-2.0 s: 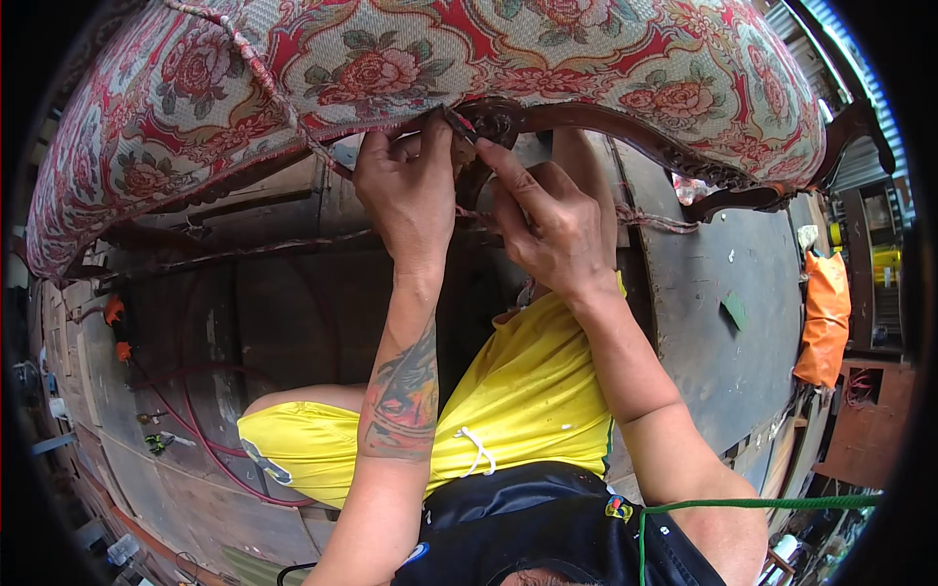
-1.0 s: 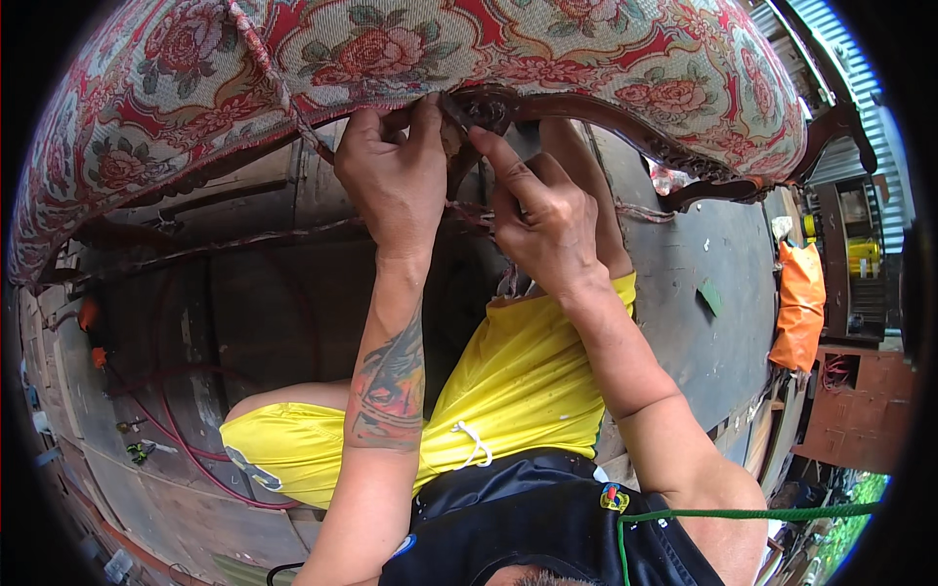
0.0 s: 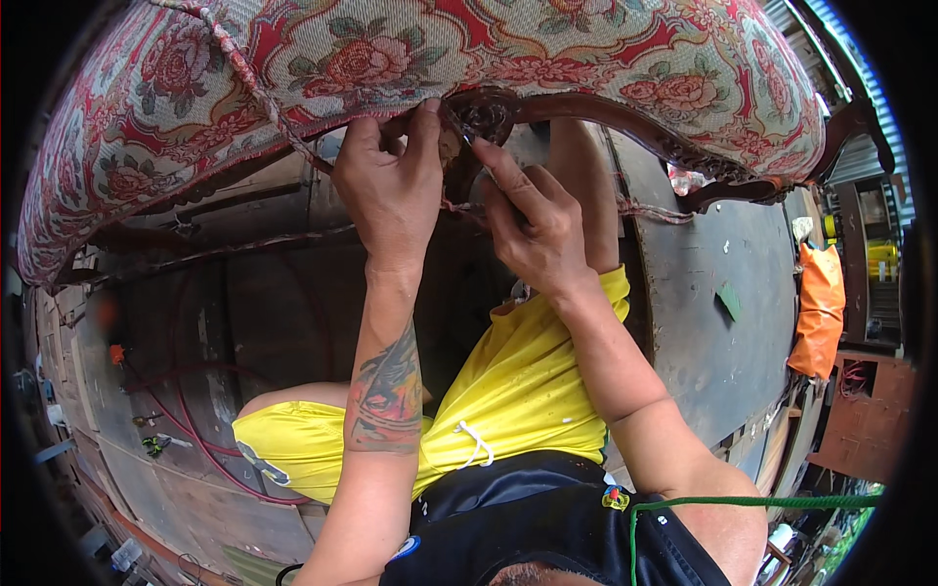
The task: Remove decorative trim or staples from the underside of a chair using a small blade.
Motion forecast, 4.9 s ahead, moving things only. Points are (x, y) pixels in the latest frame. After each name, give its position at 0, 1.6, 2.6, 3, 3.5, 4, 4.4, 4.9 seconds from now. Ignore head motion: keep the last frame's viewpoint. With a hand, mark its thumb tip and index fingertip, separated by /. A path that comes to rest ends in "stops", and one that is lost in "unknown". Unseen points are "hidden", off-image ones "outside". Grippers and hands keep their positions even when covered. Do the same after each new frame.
small metal blade: (460, 129) (464, 126) (502, 147) (478, 135) (469, 137) (476, 150) (470, 138) (468, 137)
floral fabric trim strip: (448, 148) (453, 142) (428, 154) stops
left hand: (431, 104)/(417, 112) (431, 105)/(418, 105) (409, 113)/(404, 110) (425, 106)/(427, 101) (421, 101)/(429, 117) (420, 100)/(427, 120) (426, 106)/(424, 97) (420, 100)/(432, 115)
right hand: (490, 191)/(478, 142) (489, 187)/(475, 140) (528, 202)/(522, 156) (501, 185)/(497, 137) (489, 177)/(484, 130) (495, 188)/(487, 144) (491, 178)/(482, 133) (493, 178)/(486, 131)

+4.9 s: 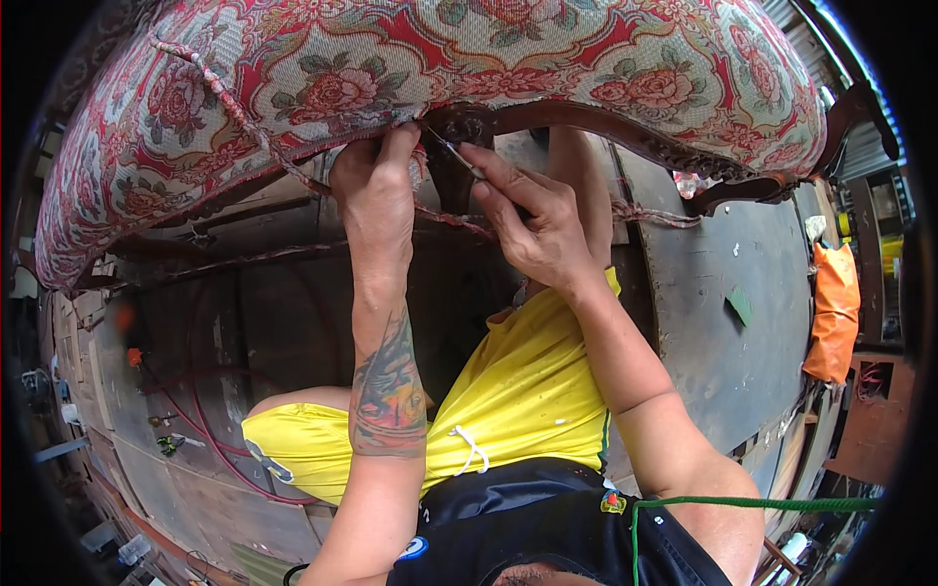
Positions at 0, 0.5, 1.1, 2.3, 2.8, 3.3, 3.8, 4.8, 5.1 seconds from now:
small metal blade: (453, 151) (458, 163) (467, 161) (427, 126) (431, 124) (445, 130) (461, 139) (440, 127) (429, 119)
floral fabric trim strip: (418, 164) (419, 167) (427, 163) (438, 157) (442, 156) stops
left hand: (404, 119)/(418, 131) (406, 122)/(416, 129) (408, 122)/(420, 123) (401, 119)/(409, 123) (404, 119)/(404, 115) (405, 117)/(406, 115) (411, 118)/(411, 117) (409, 119)/(415, 124) (407, 118)/(416, 127)
right hand: (480, 189)/(468, 144) (484, 198)/(469, 160) (494, 200)/(481, 154) (502, 174)/(452, 128) (512, 181)/(445, 129) (522, 180)/(460, 138) (522, 184)/(477, 141) (508, 167)/(459, 130) (504, 159)/(453, 125)

